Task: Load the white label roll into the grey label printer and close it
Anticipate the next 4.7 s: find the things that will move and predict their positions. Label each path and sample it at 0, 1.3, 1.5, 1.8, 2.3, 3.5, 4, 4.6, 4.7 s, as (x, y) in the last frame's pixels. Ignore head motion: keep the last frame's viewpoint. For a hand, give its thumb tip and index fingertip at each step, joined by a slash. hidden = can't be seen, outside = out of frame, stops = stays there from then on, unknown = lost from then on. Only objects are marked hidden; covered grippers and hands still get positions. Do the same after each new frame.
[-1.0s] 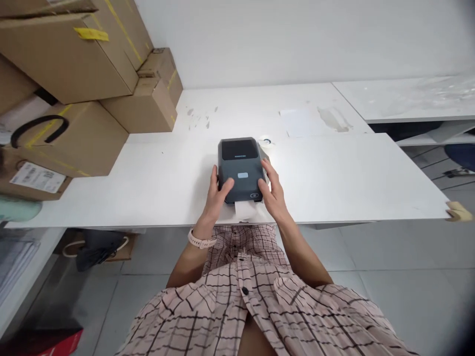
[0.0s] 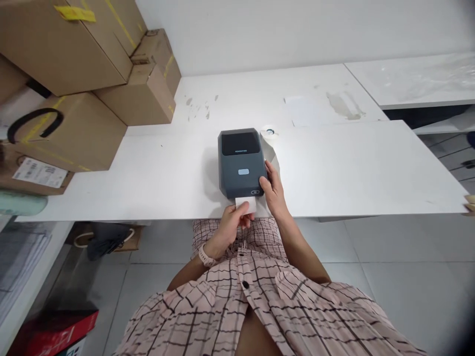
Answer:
grey label printer: (241, 163) (240, 146) (238, 143) (239, 141) (238, 140) (237, 140) (238, 139) stops
small narrow white paper roll: (246, 205) (239, 164) (239, 164) (239, 164) (238, 166) (288, 164) stops
large wide white label roll: (269, 136) (269, 136) (269, 136) (269, 136) (269, 136) (269, 136) (253, 133) (237, 159) (237, 159)
left hand: (250, 203)/(251, 219) (224, 130)/(201, 102) (232, 153)/(215, 126) (233, 165)/(218, 141) (224, 168)/(217, 142) (226, 166)/(209, 143) (226, 167)/(209, 146) stops
right hand: (260, 177)/(264, 160) (269, 97)/(274, 61) (255, 67)/(263, 37) (245, 111)/(241, 101) (240, 166)/(228, 167) (277, 146)/(271, 126) (257, 150)/(245, 131) (238, 170)/(234, 157) (237, 170)/(232, 154)

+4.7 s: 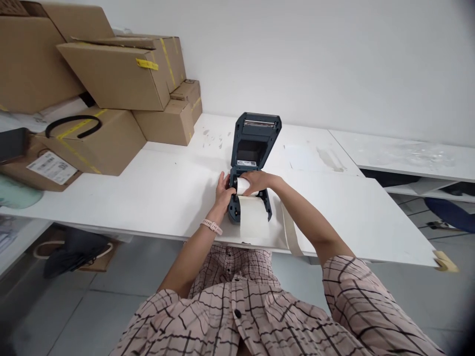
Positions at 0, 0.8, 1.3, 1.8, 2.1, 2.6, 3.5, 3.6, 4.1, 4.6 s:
grey label printer: (251, 168) (251, 169) (252, 169) (257, 189) (254, 191) stops
large wide white label roll: (248, 186) (251, 185) (252, 186) (257, 229) (257, 229) (257, 229) (254, 234) (252, 235) stops
left hand: (235, 192)/(223, 171) (239, 190)/(229, 178) (250, 213)/(229, 192) (220, 201)/(219, 191) (247, 199)/(233, 184) (246, 201)/(235, 189) (254, 228)/(246, 239) (252, 228)/(244, 238) (235, 219)/(233, 225) (240, 213)/(227, 194)
right hand: (244, 196)/(241, 181) (238, 233)/(235, 211) (291, 121)/(279, 115) (277, 193)/(266, 180) (266, 202)/(272, 188) (265, 206)/(270, 191) (262, 207)/(269, 186) (253, 208)/(256, 188) (253, 206)/(253, 193) (263, 211)/(271, 193)

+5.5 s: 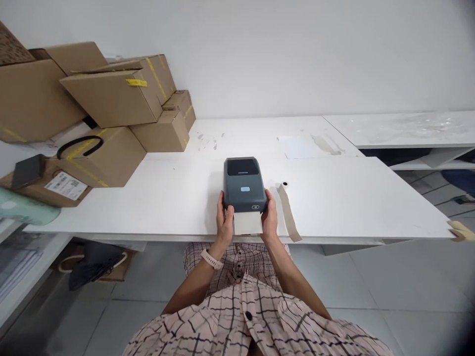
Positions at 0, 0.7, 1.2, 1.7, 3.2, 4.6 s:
grey label printer: (244, 184) (243, 168) (242, 164) stops
small narrow white paper roll: (284, 187) (284, 187) (284, 187) (284, 187) (259, 172) (241, 186)
large wide white label roll: (247, 222) (247, 222) (247, 222) (242, 179) hidden (265, 165)
left hand: (229, 205)/(222, 191) (225, 162)/(221, 147) (228, 173)/(221, 157) (228, 187)/(230, 185) (229, 185)/(232, 181) (234, 182)/(232, 178)

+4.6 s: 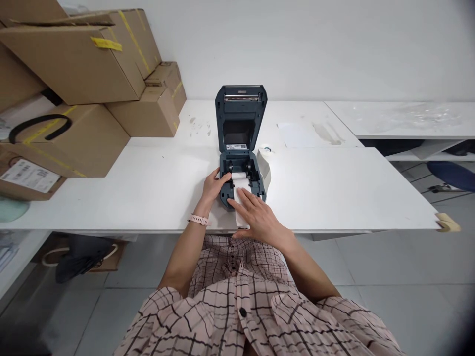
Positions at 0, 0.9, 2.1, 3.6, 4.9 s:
grey label printer: (240, 153) (240, 155) (241, 177) (243, 164) (239, 154)
left hand: (231, 174)/(228, 169) (215, 190)/(221, 185) (228, 205)/(223, 198) (225, 176)/(215, 165) (227, 178)/(220, 156)
right hand: (234, 234)/(228, 200) (271, 73)/(256, 73) (252, 192)/(242, 184) (272, 127)/(272, 99) (238, 177)/(230, 175)

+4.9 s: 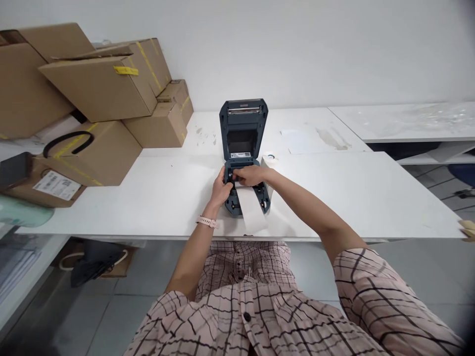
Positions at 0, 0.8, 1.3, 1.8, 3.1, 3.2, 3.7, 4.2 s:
small narrow white paper roll: (242, 184) (291, 181) stops
large wide white label roll: (269, 160) (269, 160) (271, 160) (274, 153) (242, 179) stops
left hand: (232, 185)/(225, 164) (231, 185)/(225, 166) (231, 185)/(225, 166) (232, 186)/(225, 165) (233, 183)/(226, 165) (233, 182)/(226, 166) (244, 202)/(225, 184) (226, 198)/(217, 186)
right hand: (242, 184)/(235, 182) (291, 186)/(287, 180) (281, 169)/(275, 156) (268, 156)/(264, 145) (244, 218)/(235, 201) (242, 220)/(234, 200) (269, 142)/(262, 132) (275, 127)/(259, 123)

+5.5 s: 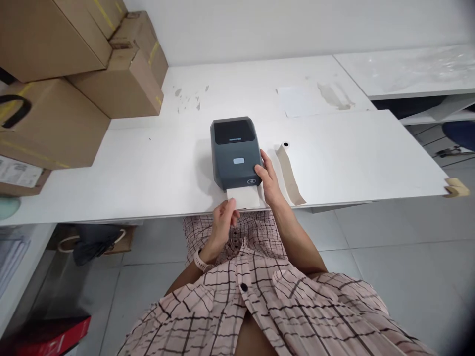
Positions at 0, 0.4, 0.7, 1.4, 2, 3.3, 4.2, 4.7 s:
grey label printer: (237, 153) (236, 154) (236, 152) (237, 153) (235, 147) (234, 133) (234, 125) (233, 125)
large wide white label roll: (243, 198) (242, 199) (241, 199) (241, 199) (241, 199) (241, 199) (230, 149) (230, 140)
left hand: (232, 199)/(234, 211) (242, 195)/(236, 208) (214, 195)/(219, 202) (217, 180)/(209, 165) (201, 160)/(203, 139) (220, 160)/(215, 138) stops
right hand: (255, 166)/(259, 149) (254, 166)/(258, 150) (247, 175)/(247, 149) (260, 175)/(262, 154) (274, 151)/(266, 129) (223, 132)/(216, 123) (227, 149)/(215, 132) (234, 156)/(212, 126)

